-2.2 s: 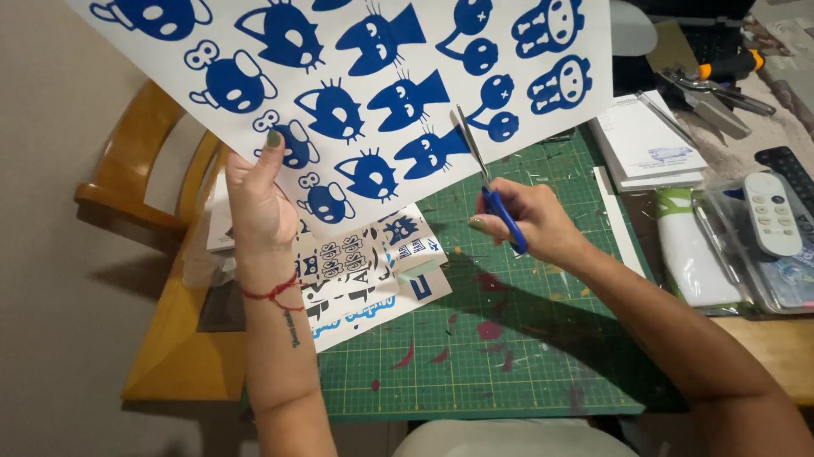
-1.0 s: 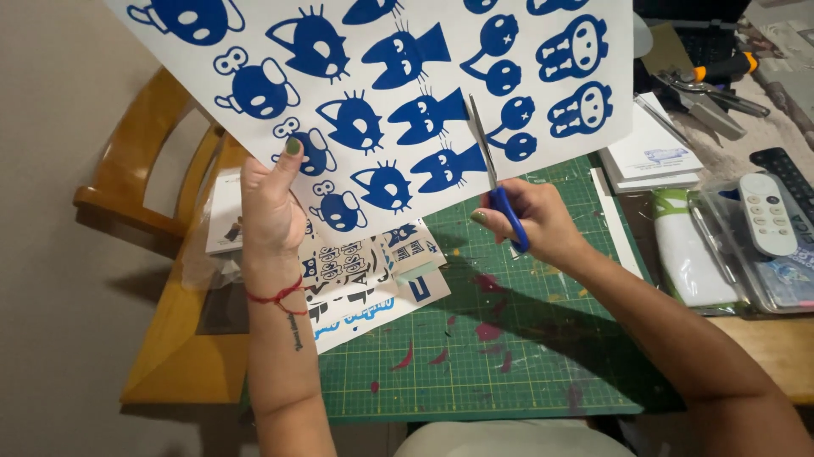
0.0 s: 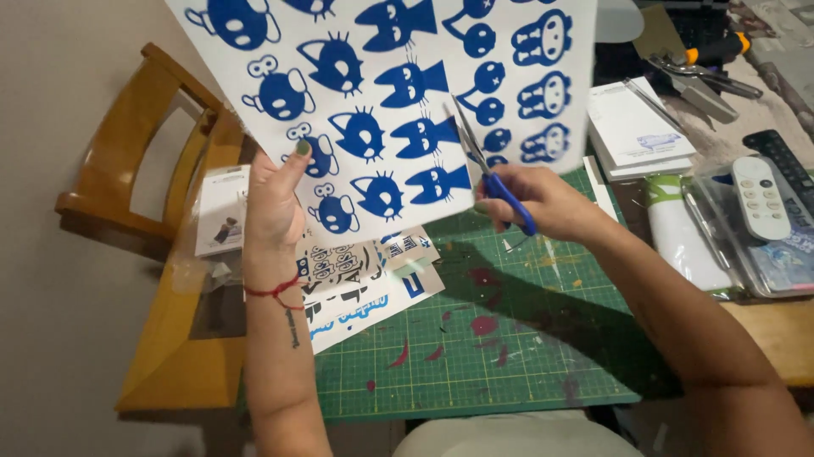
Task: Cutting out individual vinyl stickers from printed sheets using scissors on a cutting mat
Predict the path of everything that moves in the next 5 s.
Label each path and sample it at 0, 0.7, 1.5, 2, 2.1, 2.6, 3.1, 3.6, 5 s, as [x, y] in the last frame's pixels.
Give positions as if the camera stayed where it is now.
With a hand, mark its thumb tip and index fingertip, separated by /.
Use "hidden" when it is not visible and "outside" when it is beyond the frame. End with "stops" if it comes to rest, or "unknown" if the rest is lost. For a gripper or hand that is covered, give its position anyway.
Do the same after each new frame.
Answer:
blue-handled scissors: [490, 179] [478, 223] [485, 223] [485, 220] [486, 219] [491, 217] [501, 215] [503, 213] [526, 193]
sticker sheet with blue cats and bombs: [388, 102] [389, 153] [396, 158] [394, 157] [393, 156] [403, 163] [407, 177] [408, 181] [431, 215]
left hand: [307, 138]/[307, 115] [324, 209]/[319, 183] [332, 224]/[330, 198] [333, 224]/[331, 198] [333, 223]/[331, 198] [342, 230]/[343, 205] [357, 234]/[359, 209] [358, 235]/[362, 211] [376, 248]/[388, 229]
right hand: [480, 209]/[482, 206] [474, 265]/[469, 237] [470, 253]/[462, 242] [470, 254]/[461, 241] [465, 254]/[460, 240] [471, 249]/[465, 237] [478, 247]/[471, 232] [475, 248]/[477, 232] [496, 222]/[491, 209]

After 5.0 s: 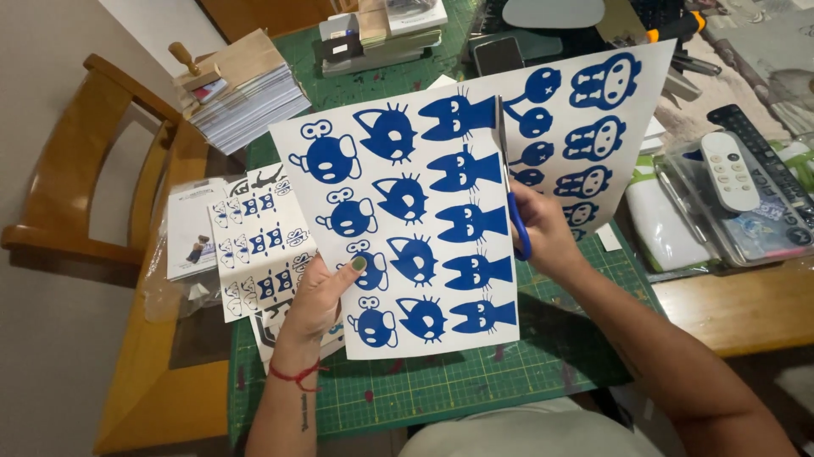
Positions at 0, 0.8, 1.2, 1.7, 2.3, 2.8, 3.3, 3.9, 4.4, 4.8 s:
blue-handled scissors: [509, 188] [511, 186] [520, 181] [519, 172] [539, 154] [531, 159] [547, 154] [619, 144] [573, 149] [540, 165]
sticker sheet with blue cats and bombs: [413, 218] [414, 220] [416, 231] [403, 221] [174, 205] [253, 234] [284, 237] [275, 241] stops
left hand: [359, 257]/[370, 236] [361, 261]/[371, 240] [367, 265]/[380, 247] [363, 252]/[366, 238] [152, 245]/[113, 229] [215, 261]/[205, 243] [252, 259]/[208, 235] [468, 266]/[447, 200] [507, 258]/[487, 185] [501, 262]/[476, 192]
right hand: [482, 220]/[474, 206] [482, 218]/[477, 204] [495, 210]/[485, 198] [496, 190]/[494, 192] [512, 168]/[513, 165] [507, 172]/[506, 170] [518, 163]/[521, 161] [605, 121]/[597, 112] [550, 149]/[568, 120] [520, 173]/[536, 140]

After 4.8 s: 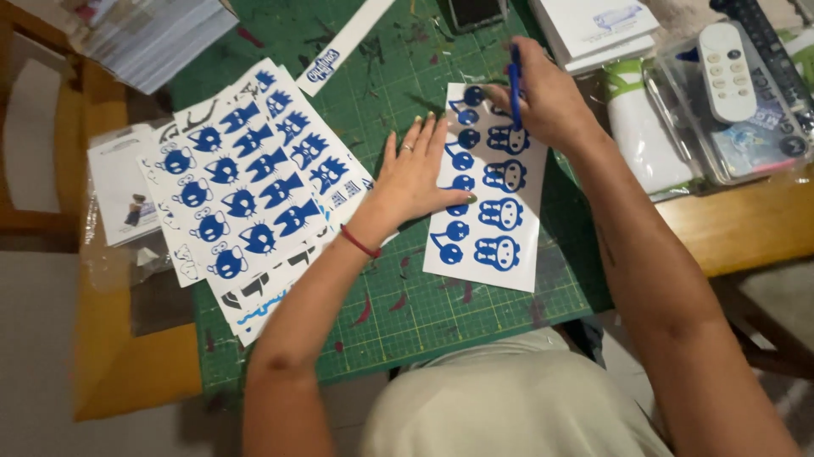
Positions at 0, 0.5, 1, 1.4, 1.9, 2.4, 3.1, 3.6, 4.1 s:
blue-handled scissors: [515, 79] [561, 48] outside [474, 97] [427, 148] [432, 140] [436, 137] [441, 131] [446, 127]
sticker sheet piece with blue cherries and bunnies: [487, 187] [483, 172] [454, 50] [254, 6] [240, 4] [260, 12] [250, 11] [292, 20] [293, 16]
left hand: [474, 197]/[443, 118] [453, 155]/[419, 97] [394, 97]/[406, 59] [226, 35]/outside [200, 27]/outside [217, 29]/outside [210, 29]/outside [252, 35]/outside [252, 36]/outside
right hand: [491, 91]/[510, 47] [538, 61]/outside [587, 4]/outside [451, 123]/[447, 93] [419, 181]/[414, 167] [419, 173]/[419, 162] [421, 167]/[430, 166] [425, 167]/[431, 159] [427, 161]/[435, 157]

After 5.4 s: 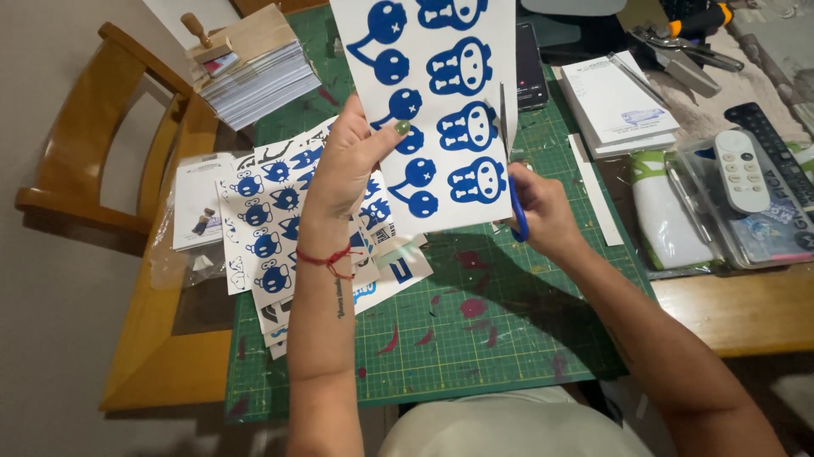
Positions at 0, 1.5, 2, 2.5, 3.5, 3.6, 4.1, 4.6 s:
blue-handled scissors: [511, 175] [538, 103] [490, 198] [487, 198] [504, 173] [510, 169] [500, 180] [510, 167]
sticker sheet piece with blue cherries and bunnies: [435, 95] [355, 97] [336, 88] [360, 84] [412, 92] [414, 89] [411, 93] [422, 96]
left hand: [404, 125]/[397, 74] [318, 98]/[285, 58] [306, 97]/[260, 53] [337, 96]/[299, 49] [398, 108]/[388, 74] [404, 116]/[394, 79] [406, 128]/[400, 90] [409, 140]/[408, 99]
right hand: [480, 210]/[480, 180] [534, 120]/[538, 68] [488, 233]/[485, 230] [486, 233]/[480, 229] [489, 210]/[490, 199] [483, 198]/[487, 190] [483, 217]/[486, 207] [481, 201]/[483, 189]

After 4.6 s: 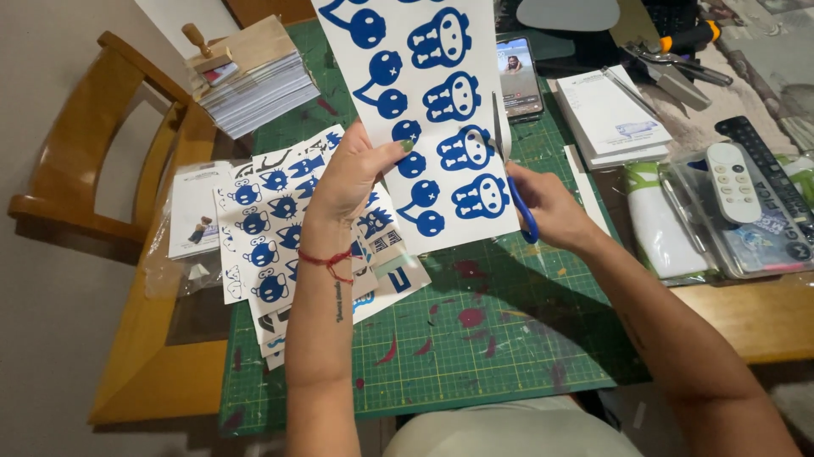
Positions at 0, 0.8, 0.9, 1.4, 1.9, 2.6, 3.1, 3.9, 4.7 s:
blue-handled scissors: [510, 178] [510, 171] [510, 169] [520, 167] [529, 160] [506, 115] [505, 116] [515, 168] [522, 166]
sticker sheet piece with blue cherries and bunnies: [424, 108] [423, 104] [423, 102] [442, 119] [461, 129] [453, 144] [452, 149] [450, 171] [464, 177]
left hand: [411, 151]/[410, 110] [415, 143]/[410, 101] [413, 143]/[406, 101] [428, 155]/[426, 108] [441, 167]/[443, 118] [412, 113]/[415, 93] [416, 115]/[417, 97] [423, 133]/[427, 116] [441, 148]/[450, 134]
right hand: [482, 211]/[483, 199] [484, 199]/[483, 192] [486, 199]/[488, 192] [491, 194]/[489, 186] [496, 185]/[496, 178] [496, 192]/[487, 177] [493, 192]/[488, 180] [482, 207]/[488, 194] [485, 197]/[493, 188]

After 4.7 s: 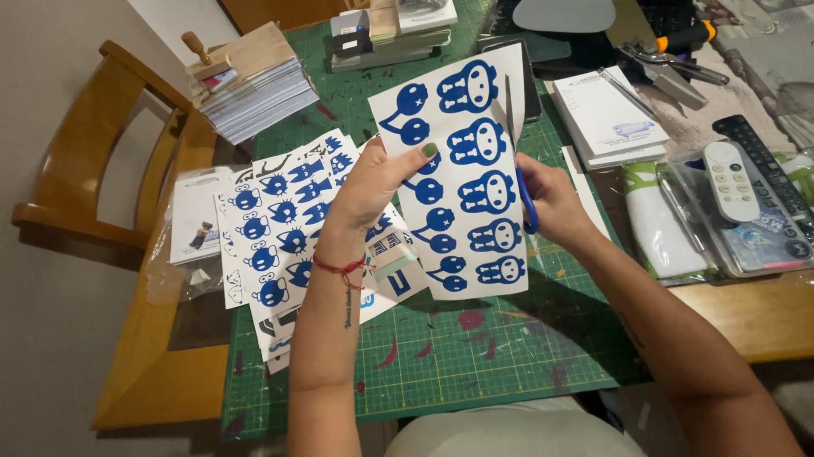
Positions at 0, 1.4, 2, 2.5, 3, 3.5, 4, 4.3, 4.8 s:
blue-handled scissors: [518, 165] [554, 134] [570, 127] [613, 107] [505, 166] [515, 157] [520, 153] [523, 149] [540, 140]
sticker sheet piece with blue cherries and bunnies: [460, 178] [431, 125] [403, 112] [450, 124] [365, 82] [382, 87] [381, 87] [380, 87] [403, 95]
left hand: [437, 149]/[446, 135] [389, 110]/[382, 93] [354, 101]/[350, 95] [437, 157]/[437, 141] [372, 122]/[389, 118] [390, 128]/[408, 122] [390, 121]/[410, 114] [389, 122]/[409, 115] [414, 147]/[424, 131]
right hand: [481, 197]/[489, 187] [515, 148]/[503, 151] [528, 150]/[542, 124] [561, 129]/[581, 109] [482, 196]/[481, 179] [492, 183]/[492, 176] [495, 180]/[499, 180] [497, 177]/[506, 181] [504, 166]/[513, 169]

